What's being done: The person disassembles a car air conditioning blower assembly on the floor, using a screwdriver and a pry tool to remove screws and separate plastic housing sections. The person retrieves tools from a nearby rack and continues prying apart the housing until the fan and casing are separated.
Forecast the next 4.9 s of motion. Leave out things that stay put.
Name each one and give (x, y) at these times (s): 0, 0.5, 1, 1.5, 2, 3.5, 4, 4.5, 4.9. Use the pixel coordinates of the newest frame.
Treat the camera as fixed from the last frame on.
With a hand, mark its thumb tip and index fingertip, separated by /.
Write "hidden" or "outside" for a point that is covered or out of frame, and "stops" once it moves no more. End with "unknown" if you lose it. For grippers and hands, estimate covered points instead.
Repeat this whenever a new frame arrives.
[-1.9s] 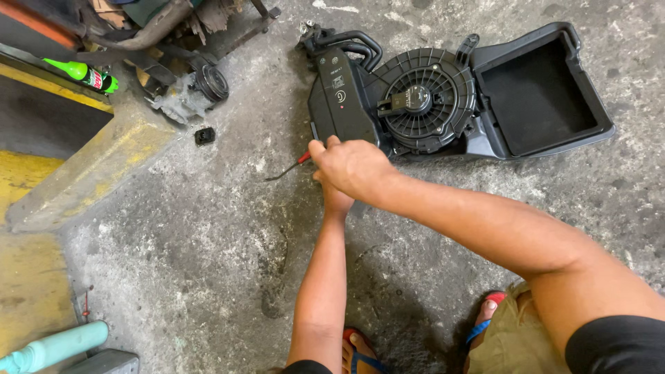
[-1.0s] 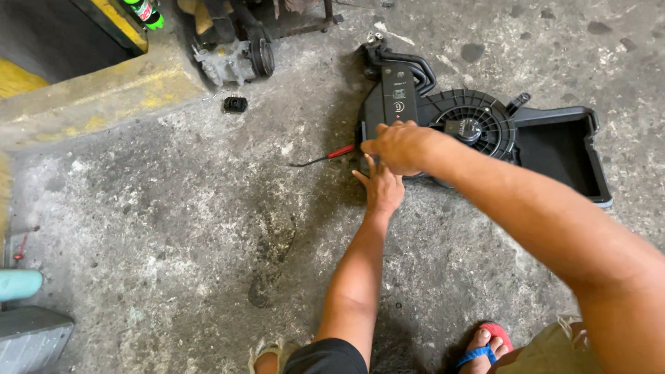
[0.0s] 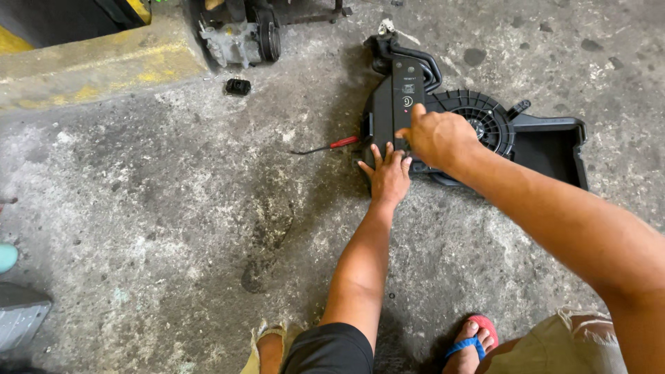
right hand: (400, 142)/(414, 125) (401, 152)/(397, 135) (398, 151)/(408, 130) (412, 154)/(407, 133) (414, 152)/(416, 129) (422, 157)/(409, 136) (426, 151)/(412, 131) (429, 151)/(412, 133) (418, 146)/(409, 132)

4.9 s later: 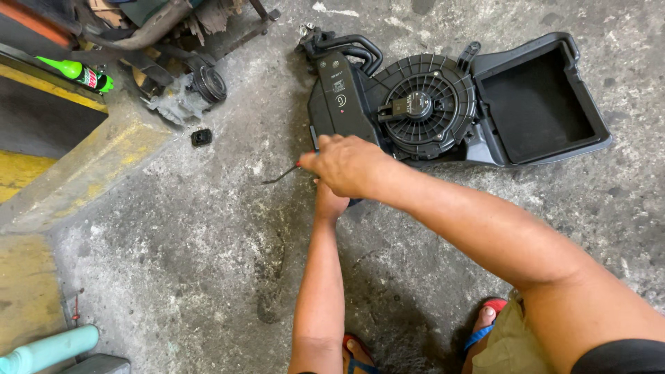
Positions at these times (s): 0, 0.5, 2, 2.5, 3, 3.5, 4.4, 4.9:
screwdriver with blue and black handle: hidden hidden hidden hidden (398, 113) (445, 217) (419, 206) (452, 211)
left hand: (355, 173)/(347, 155) (351, 165)/(344, 151) (354, 164)/(335, 145) (357, 170)/(338, 149) (373, 190)/(352, 163) (337, 194)/(311, 176) (344, 208)/(335, 201) (392, 191)/(388, 182)
right hand: (325, 178)/(315, 164) (320, 178)/(291, 157) (326, 171)/(304, 142) (323, 169)/(299, 142) (389, 125)/(396, 99) (469, 233)/(472, 219) (435, 221)/(439, 205) (469, 228)/(473, 214)

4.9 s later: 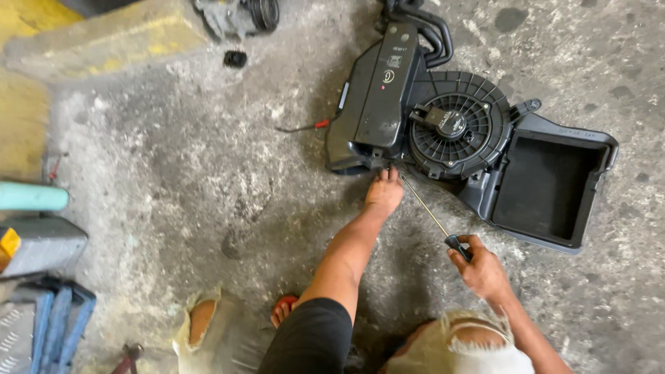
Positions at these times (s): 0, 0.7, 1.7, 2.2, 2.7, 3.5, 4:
black plastic blower assembly: (462, 128) (462, 128) (406, 115) (388, 112) (416, 99) (412, 103) (421, 102)
screwdriver with blue and black handle: (442, 229) (400, 246) (333, 233) stops
left hand: (394, 187)/(394, 177) (304, 152)/(305, 153) (357, 109)/(354, 120) (359, 87)/(354, 104) (401, 93)/(373, 82) (436, 138)/(369, 98) (434, 141)/(369, 100)
right hand: (451, 250)/(460, 239) (417, 258)/(421, 244) (382, 193)/(384, 180) (369, 148)/(370, 108) (474, 64)/(477, 47) (464, 73)/(469, 56) (468, 69)/(465, 51)

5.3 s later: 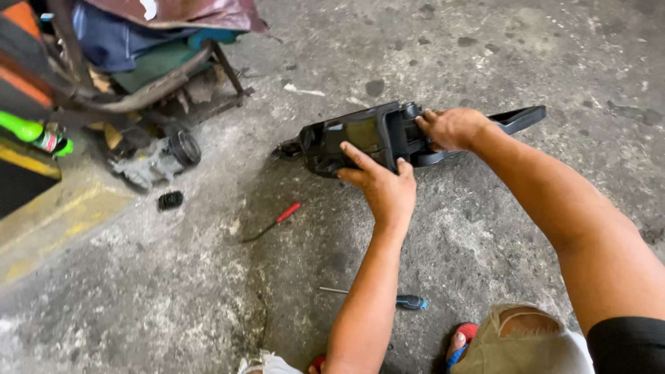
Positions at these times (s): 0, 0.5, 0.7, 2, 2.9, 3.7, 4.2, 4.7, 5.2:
black plastic blower assembly: (400, 135) (398, 134) (397, 130) (415, 155) (408, 164) (399, 188) (400, 179) (399, 182) (399, 188)
left hand: (401, 158)/(339, 145) (402, 152)/(338, 139) (402, 147)/(338, 134) (365, 218)/(320, 198) (337, 242)/(300, 227) (301, 245)/(294, 244) (300, 239)/(294, 237) (303, 248)/(298, 243) (304, 252)/(300, 247)
right hand: (433, 151)/(420, 118) (424, 139)/(426, 135) (420, 135)/(424, 132) (439, 169)/(437, 144) (472, 129)/(471, 127) (435, 243)/(438, 204) (438, 239)/(439, 201) (435, 238)/(440, 198) (430, 199)/(430, 196)

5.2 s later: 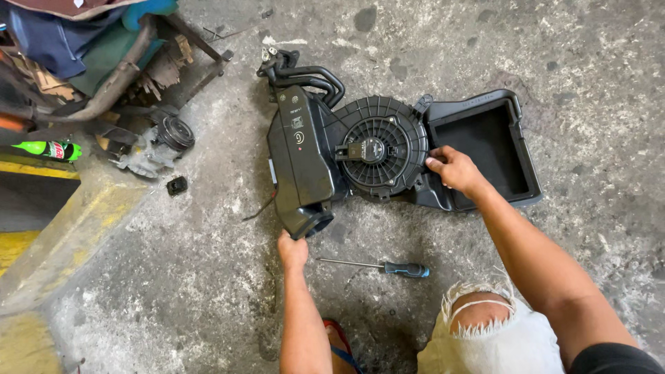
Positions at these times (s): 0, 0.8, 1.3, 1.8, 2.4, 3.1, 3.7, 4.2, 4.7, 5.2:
black plastic blower assembly: (393, 151) (394, 146) (394, 145) (394, 149) (420, 137) (401, 139) (418, 138) (267, 115) (285, 151) (348, 154)
left hand: (300, 230)/(296, 225) (293, 223)/(289, 218) (297, 228)/(294, 224) (364, 206)/(344, 194) (400, 192)/(421, 151) (410, 189)/(396, 143) (372, 136)/(346, 120) (274, 124)/(290, 115) (305, 137)/(318, 132) (351, 151)/(360, 146)
right hand: (428, 161)/(431, 155) (424, 168)/(433, 149) (421, 169)/(432, 153) (423, 171)/(429, 154) (444, 176)/(450, 161) (521, 192)/(497, 189) (496, 169)/(443, 157) (452, 185)/(429, 195) (446, 210)/(428, 193) (469, 214)/(463, 211)

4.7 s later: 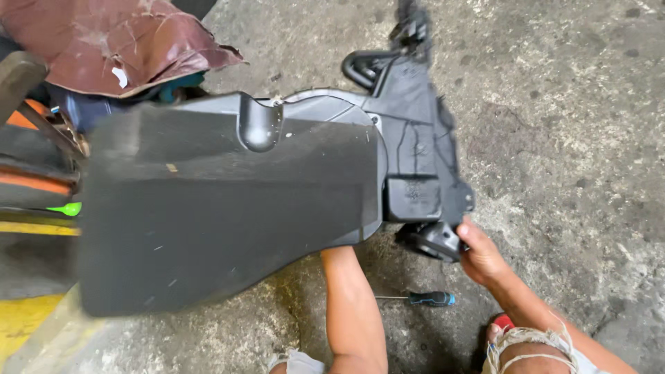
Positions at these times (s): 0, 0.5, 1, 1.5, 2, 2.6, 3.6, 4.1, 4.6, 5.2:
black plastic blower assembly: (312, 182) (365, 183) (365, 195) (359, 203) (339, 217) stops
screwdriver with blue and black handle: (409, 298) (409, 298) (409, 298) (422, 296) (391, 138) (345, 136) (354, 136) (354, 135) (359, 137) (388, 90)
small metal screw: (374, 119) (374, 119) (374, 119) (374, 119) (374, 119) hidden hidden hidden hidden (307, 177)
left hand: (321, 175)/(333, 169) (363, 184)/(371, 179) (348, 212)/(352, 207) (353, 227)/(351, 224) (395, 259)/(392, 272) (380, 155)/(378, 150) (385, 166)/(384, 155) (385, 167)/(383, 155) (387, 163)/(380, 158) (348, 162)/(346, 153)
right hand: (462, 228)/(442, 215) (484, 232)/(478, 231) (453, 302)/(442, 281) (440, 309)/(431, 284) (387, 130)/(390, 90) (330, 136)/(326, 104) (337, 129)/(335, 104) (340, 126)/(339, 107) (332, 128)/(327, 91) (378, 83)/(373, 58)

